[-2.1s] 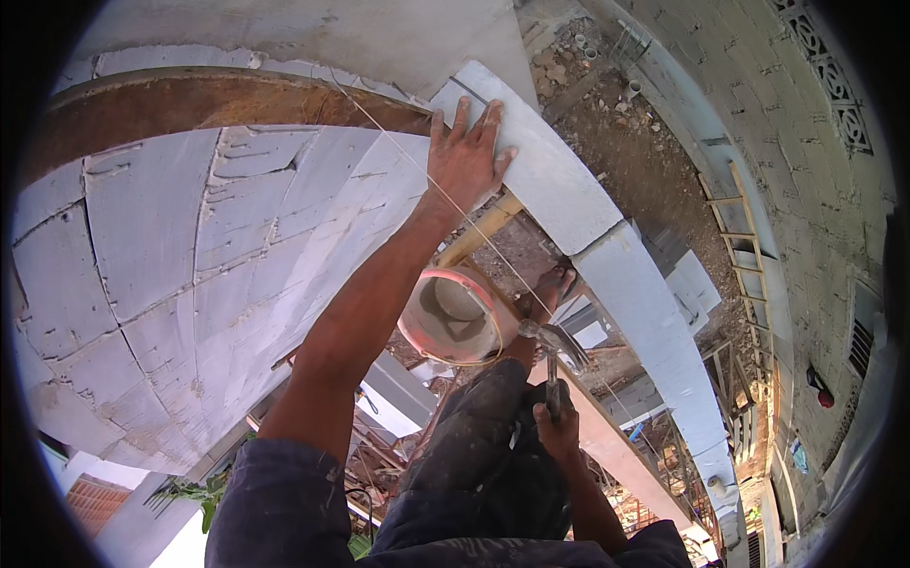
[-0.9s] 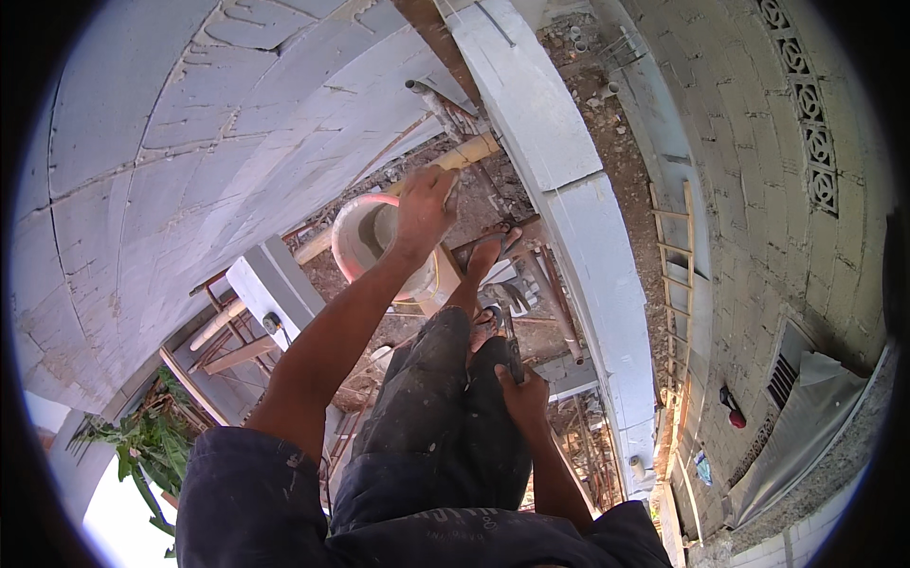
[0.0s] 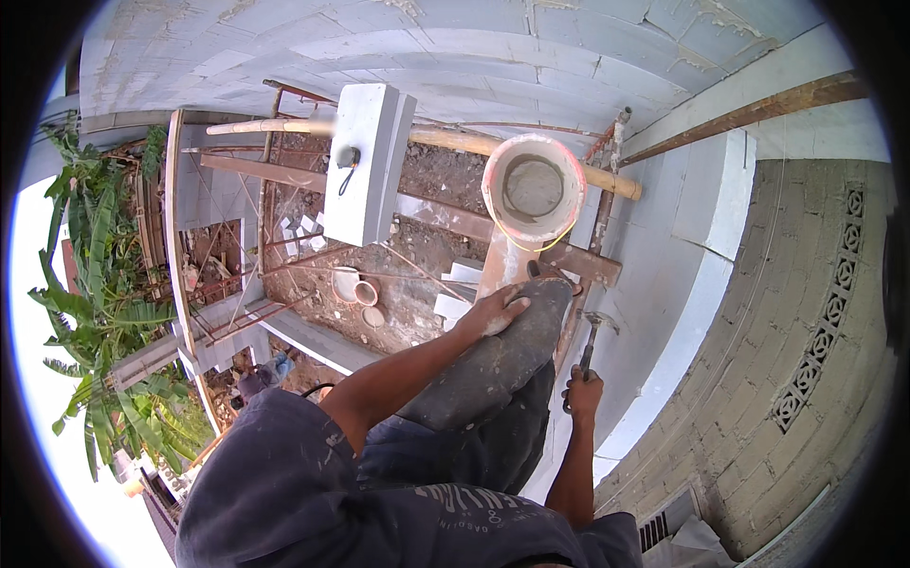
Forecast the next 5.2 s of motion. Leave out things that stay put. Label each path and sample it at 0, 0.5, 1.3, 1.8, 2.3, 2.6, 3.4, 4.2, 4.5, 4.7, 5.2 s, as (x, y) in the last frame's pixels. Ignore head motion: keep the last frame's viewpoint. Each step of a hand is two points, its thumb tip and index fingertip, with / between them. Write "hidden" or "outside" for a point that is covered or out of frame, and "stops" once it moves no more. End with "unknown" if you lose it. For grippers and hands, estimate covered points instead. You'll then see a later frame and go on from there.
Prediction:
claw hammer: (587, 354) (549, 316) (374, 146) (370, 138) (546, 283) (560, 293) (569, 268) (578, 270) stops
wooden-handled trowel: (566, 506) (566, 506) (566, 506) (566, 506) (566, 506) (566, 506) (566, 506) (566, 506) (552, 517) (551, 508) (509, 533)
left hand: (525, 301)/(516, 288) (497, 312)/(492, 303) (384, 163)/(379, 169) (377, 161)/(365, 162) (510, 305)/(512, 295) (539, 326)/(543, 304) (513, 307)/(525, 293) (674, 421)/(683, 382) (673, 425)/(675, 410) (671, 419)/(669, 411) (563, 299)/(563, 292)
right hand: (576, 367)/(573, 378) (540, 346)/(544, 349) (509, 334)/(514, 330) (515, 325)/(517, 328) (526, 288)/(525, 285) (560, 289)/(549, 292) (543, 273)/(546, 280) (551, 497)/(535, 491) (540, 491)/(553, 506) (543, 490)/(548, 496) (492, 505)/(488, 506)

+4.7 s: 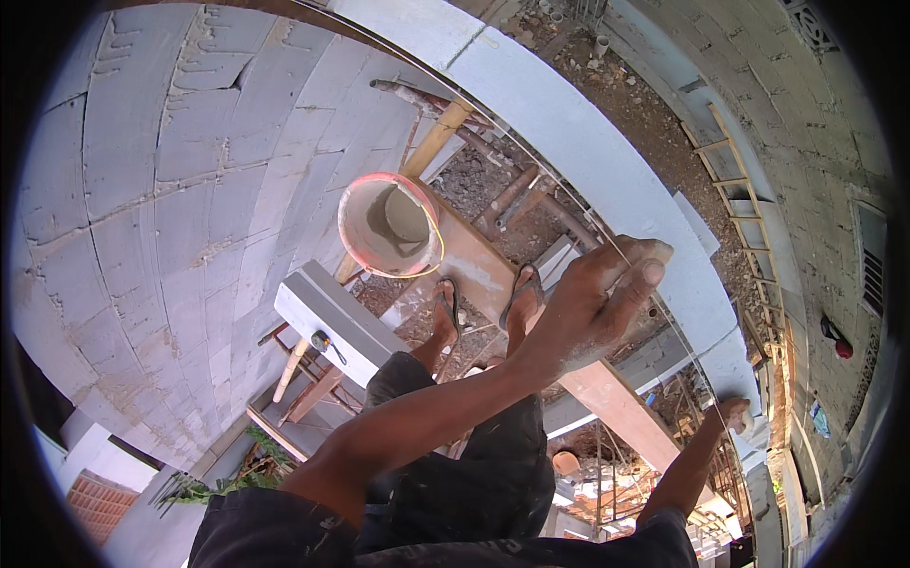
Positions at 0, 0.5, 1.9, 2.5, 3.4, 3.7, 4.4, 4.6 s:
pink mortar bucket with yellow handle: (390, 224) (390, 224) (385, 217) (399, 216) (389, 227) (399, 226) (408, 220) (398, 226)
wooden-handled trowel: (742, 420) (719, 485) (413, 167) (395, 175) (390, 205) (406, 233) (430, 214) (399, 215)
left hand: (654, 271)/(659, 251) (479, 270)/(479, 264) (354, 192)/(368, 180) (368, 181)/(371, 171) (369, 211)/(364, 197) (391, 208)/(389, 196) (404, 200)/(401, 188) (402, 203)/(399, 193)
right hand: (728, 402)/(739, 402) (688, 464)/(689, 465) (446, 191)/(436, 175) (423, 180)/(413, 171) (398, 220)/(404, 217) (433, 244)/(430, 233) (438, 221)/(443, 211) (427, 228)/(435, 221)

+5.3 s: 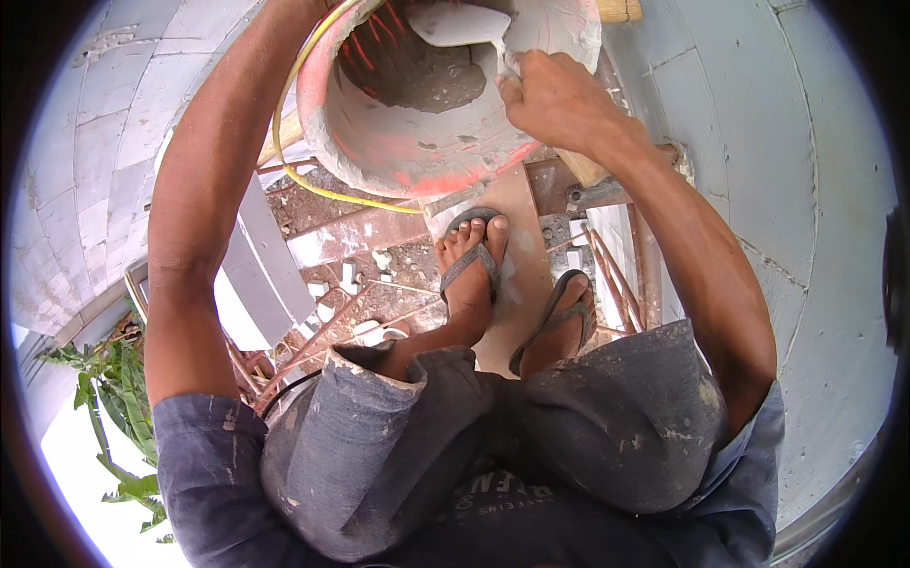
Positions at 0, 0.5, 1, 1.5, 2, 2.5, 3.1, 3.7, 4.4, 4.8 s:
pink mortar bucket with yellow handle: (445, 78) (450, 70) (453, 68) (454, 74) (461, 65) (469, 65) (479, 71) (483, 79) (479, 32) outside
wooden-handled trowel: (496, 41) (492, 60) (504, 77) (493, 107) (483, 103) (460, 90) (481, 107) (565, 98) (577, 60) (568, 83)
left hand: outside outside outside outside outside (552, 20)/outside (545, 34)/(540, 11) (396, 115)/(413, 20) (368, 51)/(391, 7) (239, 13)/outside
right hand: (512, 92)/(535, 93) (509, 101)/(533, 104) (518, 106)/(537, 112) (490, 121)/(517, 124) (481, 131)/(502, 130) (473, 120)/(484, 110) (516, 141)/(514, 119) (545, 115)/(564, 133) (576, 82)/(599, 86) (579, 138)/(591, 130)

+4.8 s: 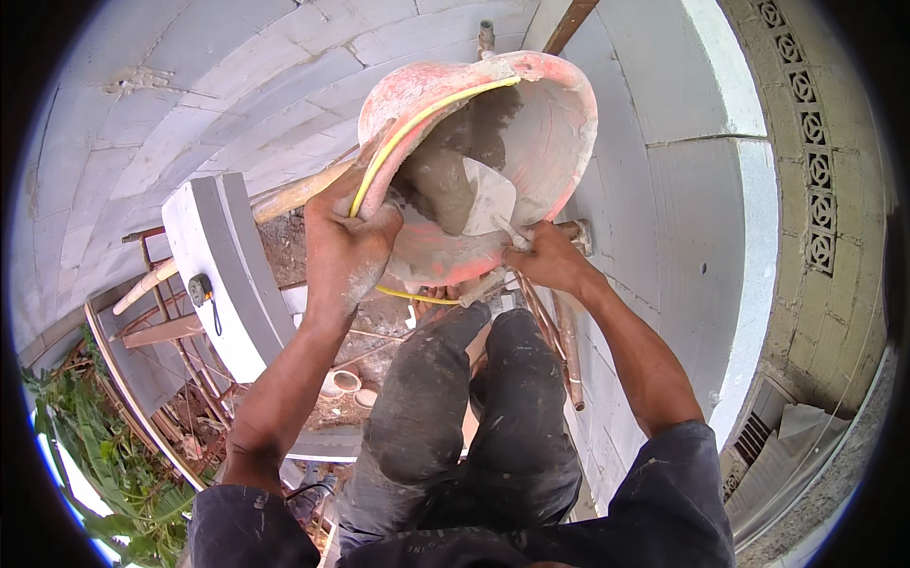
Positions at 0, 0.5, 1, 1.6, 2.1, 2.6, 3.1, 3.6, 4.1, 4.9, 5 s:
pink mortar bucket with yellow handle: (478, 168) (534, 63) (325, 258) (333, 267) (389, 250) (367, 274) (368, 248) (375, 247) (459, 163) (624, 69) (605, 48)
wooden-handled trowel: (500, 220) (707, 220) (717, 17) (752, 59) (727, 20) (751, 35) (741, 11) (746, 93) (758, 169) (483, 194) (524, 188)
left hand: (387, 215)/(391, 172) (382, 168)/(372, 139) (253, 339)/(248, 307) (266, 348)/(260, 318) (302, 326)/(303, 308) (294, 332)/(288, 330) (293, 314)/(288, 312) (302, 307)/(297, 302) (350, 222)/(347, 198) (324, 113)/(353, 62) (303, 148)/(328, 74)
right hand: (503, 254)/(511, 241) (734, 283)/(734, 297) (725, 43)/(729, 69) (747, 81)/(753, 103) (733, 47)/(735, 60) (757, 77)/(759, 84) (752, 55)/(755, 63) (740, 109)/(741, 132) (741, 222)/(735, 226) (510, 225)/(532, 230) (525, 243)/(543, 241)

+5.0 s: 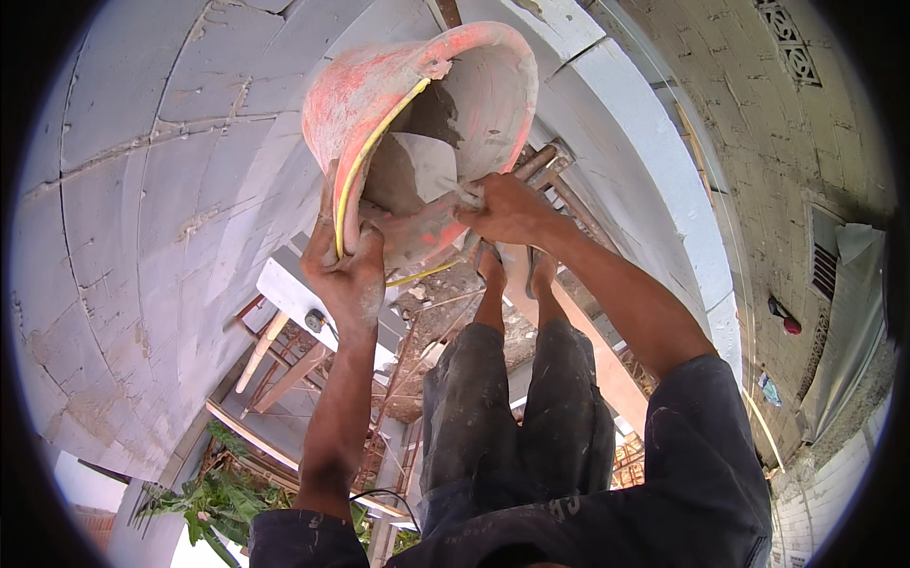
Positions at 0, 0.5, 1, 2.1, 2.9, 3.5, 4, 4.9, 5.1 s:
pink mortar bucket with yellow handle: (422, 138) (444, 135) (401, 251) (415, 230) (397, 217) (411, 165) (423, 137) (376, 257) (379, 244)
wooden-handled trowel: (446, 183) (578, 127) outside (575, 66) (505, 200) (449, 184) (497, 185) outside outside
left hand: (364, 231)/(356, 210) (399, 216)/(387, 199) (380, 307)/(370, 294) (388, 284)/(384, 280) (368, 274)/(362, 264) (357, 233)/(353, 230) (375, 229)/(359, 206) (359, 313)/(353, 301) (359, 300)/(354, 292)
right hand: (452, 209)/(474, 196) (596, 147)/(602, 165) (581, 23)/(600, 28) (546, 96)/(572, 91) (495, 223)/(497, 205) (459, 213)/(477, 188) (524, 210)/(535, 217) (569, 16)/(590, 19) (562, 10)/(586, 16)

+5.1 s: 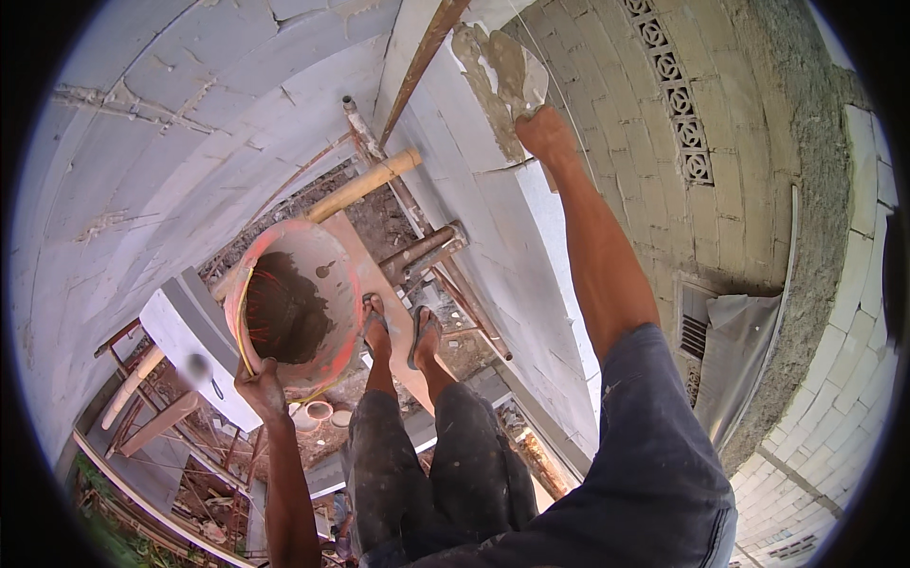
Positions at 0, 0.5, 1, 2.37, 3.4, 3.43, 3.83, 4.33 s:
pink mortar bucket with yellow handle: (294, 305) (342, 286) (342, 295) (415, 261) (441, 304) (434, 310) (388, 319) (378, 270)
wooden-handled trowel: (530, 97) (577, 194) (569, 226) (434, 251) (577, 282) (578, 277) (586, 322) (451, 293)
left hand: (270, 361)/(264, 351) (302, 337)/(295, 329) (304, 338)/(297, 324) (360, 301)/(358, 276) (385, 359)/(371, 329) (381, 364)/(367, 333) (339, 369)/(326, 345) (335, 306)/(331, 284)
right hand: (522, 122)/(536, 130) (571, 228)/(583, 222) (554, 261)/(566, 256) (431, 287)/(437, 276) (565, 313)/(560, 315) (569, 304)/(568, 306) (569, 342)/(577, 343) (440, 308)/(456, 305)

